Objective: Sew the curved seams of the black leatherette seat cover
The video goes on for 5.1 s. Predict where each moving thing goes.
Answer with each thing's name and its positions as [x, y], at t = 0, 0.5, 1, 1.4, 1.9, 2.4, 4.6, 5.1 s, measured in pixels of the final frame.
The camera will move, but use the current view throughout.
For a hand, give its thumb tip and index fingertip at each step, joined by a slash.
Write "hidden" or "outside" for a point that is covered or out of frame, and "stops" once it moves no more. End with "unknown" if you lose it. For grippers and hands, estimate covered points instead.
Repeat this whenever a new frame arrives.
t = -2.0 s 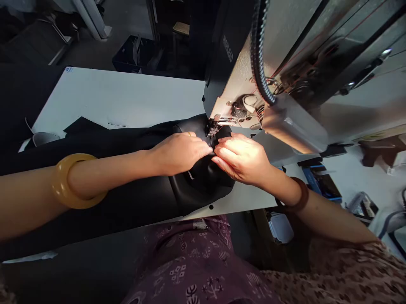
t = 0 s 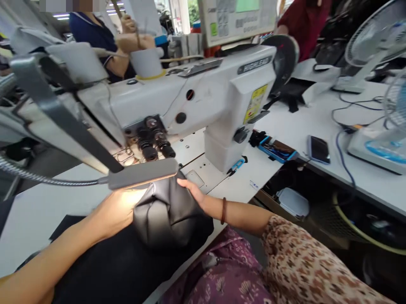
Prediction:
black leatherette seat cover: [127, 249] [150, 233] [149, 235] [136, 250] [128, 268] [123, 272] [109, 256] [119, 258]
left hand: [150, 197]/[163, 191] [149, 193]/[160, 169] [140, 189]/[149, 178] unknown
right hand: [178, 181]/[169, 192] [171, 185]/[159, 192] [169, 187]/[158, 193] [169, 194]/[156, 201] [184, 169]/[185, 166] [162, 221]/[167, 207] [164, 204]/[153, 208] [167, 206]/[162, 210]

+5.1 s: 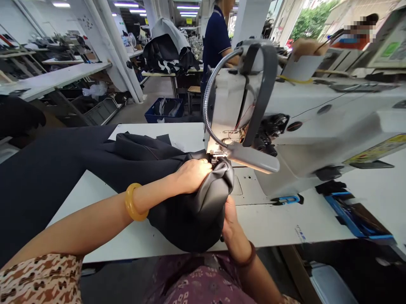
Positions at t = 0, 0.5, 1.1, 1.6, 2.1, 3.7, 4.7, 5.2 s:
black leatherette seat cover: [170, 201] [164, 216] [167, 217] [169, 219] [169, 218] [177, 229] [177, 238] [173, 224]
left hand: [210, 177]/[208, 178] [206, 181]/[214, 176] [206, 185]/[211, 174] [210, 180]/[211, 171] [212, 178]/[214, 172] unknown
right hand: [218, 188]/[210, 188] [245, 166]/[247, 165] [216, 196]/[217, 188] [223, 182]/[222, 183] [225, 176]/[223, 182] [226, 183]/[218, 176] [234, 189]/[234, 192] [218, 182]/[215, 173]

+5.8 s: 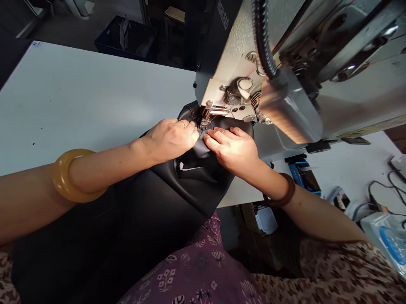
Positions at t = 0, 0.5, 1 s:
right hand: [213, 143]/[205, 139] [214, 141]/[207, 138] [200, 152]/[202, 141]

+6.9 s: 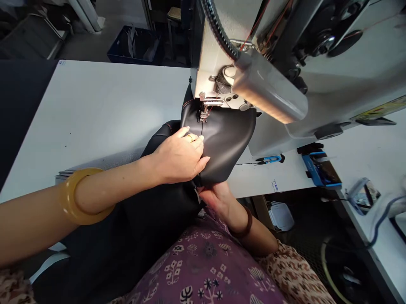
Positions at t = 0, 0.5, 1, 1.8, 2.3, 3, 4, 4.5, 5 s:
black leatherette seat cover: [149, 207] [152, 201] [149, 195] [145, 197] [142, 196] [134, 204] [125, 192] [124, 188] [123, 187]
left hand: [208, 158]/[201, 147] [211, 148]/[200, 144] [211, 139]/[198, 137] [202, 143]/[199, 140] [195, 138]/[198, 136] [207, 164]/[191, 155] [199, 165]/[194, 141] [197, 161]/[196, 135] [196, 159]/[197, 134]
right hand: [205, 151]/[192, 151] [211, 137]/[202, 134] [210, 124]/[202, 119] [211, 135]/[202, 125] [213, 130]/[206, 125] [212, 142]/[206, 144] [218, 126]/[210, 130] [218, 122]/[208, 125] [218, 121]/[208, 123]

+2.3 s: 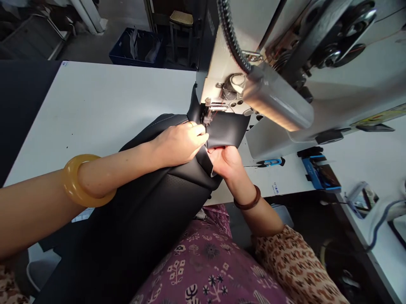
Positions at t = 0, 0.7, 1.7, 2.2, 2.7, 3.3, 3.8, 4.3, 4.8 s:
black leatherette seat cover: [146, 198] [138, 206] [129, 194] [128, 190] stops
left hand: [199, 142]/[202, 139] [210, 167]/[194, 157] [202, 168]/[197, 144] [200, 164]/[199, 138] [199, 162]/[201, 136] [197, 161]/[199, 137] [196, 161]/[197, 138] [197, 161]/[197, 137] [198, 159]/[199, 134]
right hand: [216, 134]/[210, 129] [215, 145]/[210, 147] [222, 129]/[213, 133] [221, 125]/[212, 128] stops

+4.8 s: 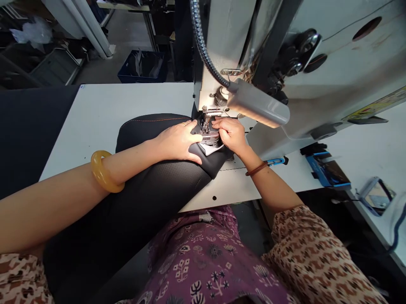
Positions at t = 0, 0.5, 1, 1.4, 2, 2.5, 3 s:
black leatherette seat cover: [138, 190] [140, 156] [189, 144] [189, 144] [197, 146] [196, 150] [194, 143]
left hand: [200, 160]/[200, 138] [149, 179]/[171, 169] [176, 111]/[182, 105] [171, 120]/[169, 132] [193, 121]/[191, 132] [188, 134]/[194, 138] [190, 150]/[204, 141]
right hand: [221, 128]/[211, 130] [224, 132]/[212, 130] [191, 158]/[201, 157] [188, 154]/[202, 154] [212, 144]/[215, 135] [203, 146]/[205, 146] [205, 143]/[205, 144]

